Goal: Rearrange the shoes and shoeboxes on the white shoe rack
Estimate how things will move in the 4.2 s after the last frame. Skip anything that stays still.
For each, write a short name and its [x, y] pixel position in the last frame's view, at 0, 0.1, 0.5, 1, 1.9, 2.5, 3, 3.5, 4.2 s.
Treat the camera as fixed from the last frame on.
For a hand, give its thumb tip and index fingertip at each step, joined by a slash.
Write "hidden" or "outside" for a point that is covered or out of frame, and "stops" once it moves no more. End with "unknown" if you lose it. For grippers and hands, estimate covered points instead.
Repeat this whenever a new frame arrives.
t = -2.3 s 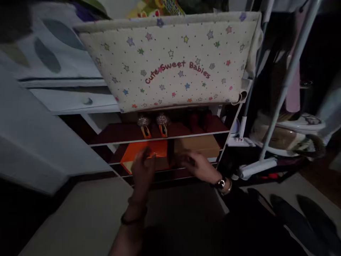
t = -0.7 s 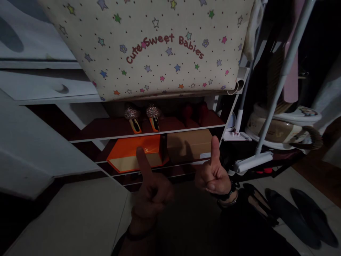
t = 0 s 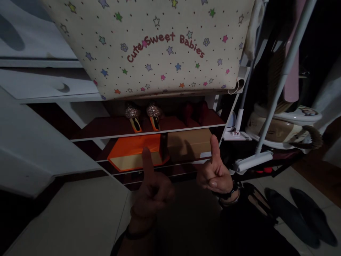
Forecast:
brown UGG shoebox: [190, 145] [190, 145] [190, 145] [190, 145] [199, 144] [198, 149] [197, 159] [203, 190] [202, 180]
orange shoebox: [136, 152] [136, 152] [136, 152] [136, 152] [136, 152] [136, 152] [126, 154] [123, 156] [126, 155]
left hand: [165, 205]/[155, 159] [165, 199]/[155, 161] [178, 164]/[171, 173] [177, 164]/[174, 164] [182, 165]/[181, 160] [158, 162]/[159, 163] [145, 165]/[146, 164] [144, 167]/[146, 166] [144, 166]/[146, 166]
right hand: [208, 184]/[203, 141] [211, 182]/[200, 141] [189, 162]/[198, 170] [214, 149]/[217, 144] [197, 164]/[190, 151] [200, 168]/[193, 162] [209, 181]/[203, 178] [229, 228]/[244, 194] [229, 196]/[220, 189]

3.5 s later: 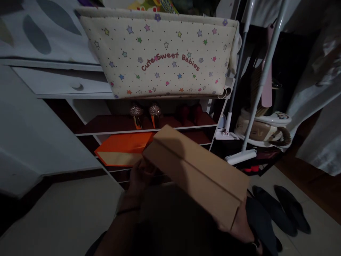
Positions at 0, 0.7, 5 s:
brown UGG shoebox: [196, 174] [195, 168] [192, 135]
orange shoebox: [125, 149] [127, 150] [134, 148]
left hand: [144, 161]/[145, 160] [143, 160]/[145, 161] [151, 157]/[150, 147]
right hand: [217, 208]/[229, 181] [217, 183]/[210, 179] [170, 159]/[167, 157]

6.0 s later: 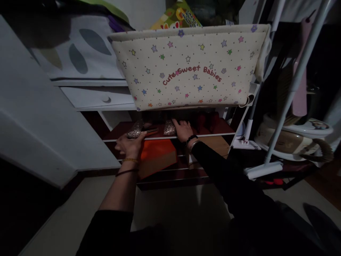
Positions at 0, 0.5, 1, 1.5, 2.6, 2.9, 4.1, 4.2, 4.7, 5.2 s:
dark red high-heeled shoe: [201, 122] [201, 122] [200, 120] [193, 125] stops
left hand: [146, 132]/[133, 136] [145, 134]/[125, 132] [202, 125]/[195, 113] [197, 126]/[190, 124] [191, 177]/[192, 172] [186, 175]/[181, 170] [188, 168]/[184, 164] [190, 167]/[184, 162] [193, 166]/[188, 160] [171, 163]/[171, 163]
right hand: [179, 129]/[171, 119] [214, 133]/[216, 119] [208, 121]/[215, 110] [215, 129]/[208, 117] [209, 177]/[203, 175] [205, 177]/[200, 177] [209, 169]/[205, 168] [209, 167]/[206, 162] [207, 169]/[205, 156] [214, 163]/[213, 159]

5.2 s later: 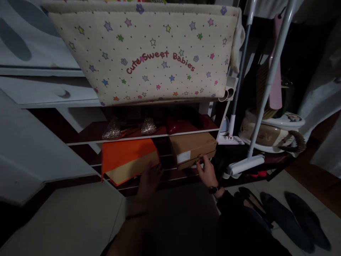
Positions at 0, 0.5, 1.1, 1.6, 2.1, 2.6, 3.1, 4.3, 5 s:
brown UGG shoebox: [193, 148] [193, 149] [192, 149] [192, 149] [192, 149] [192, 149] [192, 149] [190, 150] [191, 169]
left hand: [153, 165]/[153, 164] [148, 170]/[148, 169] [145, 173]/[146, 172] [169, 172]/[171, 176] [133, 163]/[146, 193] [133, 174]/[149, 202] [142, 175]/[153, 205] [168, 164]/[177, 165] [163, 164]/[172, 163]
right hand: [198, 162]/[198, 157] [197, 166]/[197, 157] [196, 170]/[198, 157] [184, 164]/[187, 174] [216, 152]/[209, 178] [217, 158]/[208, 186] [218, 157]/[211, 186] [188, 170]/[182, 156] [194, 204]/[182, 200]

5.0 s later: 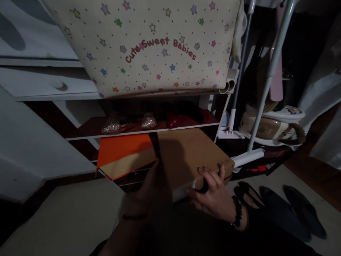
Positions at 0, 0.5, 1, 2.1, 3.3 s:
brown UGG shoebox: [192, 162] [197, 171] [202, 178] [197, 171] [181, 145]
left hand: [164, 158]/[173, 157] [159, 156]/[169, 156] [163, 160]/[166, 159] [161, 157]/[160, 152] [167, 150]/[163, 143]
right hand: [196, 196]/[184, 191] [226, 199]/[249, 157] [236, 181]/[237, 162] [223, 195]/[216, 185] [182, 154]/[188, 155]

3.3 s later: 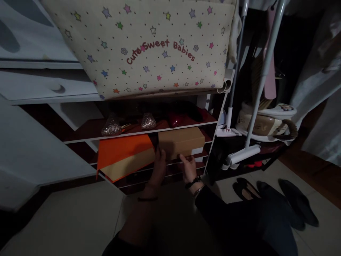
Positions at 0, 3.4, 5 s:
orange shoebox: [126, 156] [129, 181] [133, 161]
left hand: [167, 149]/[163, 142] [109, 186]/[117, 179] [116, 182]/[110, 167]
right hand: [182, 153]/[188, 153] [158, 190]/[160, 181] [139, 187]/[146, 177]

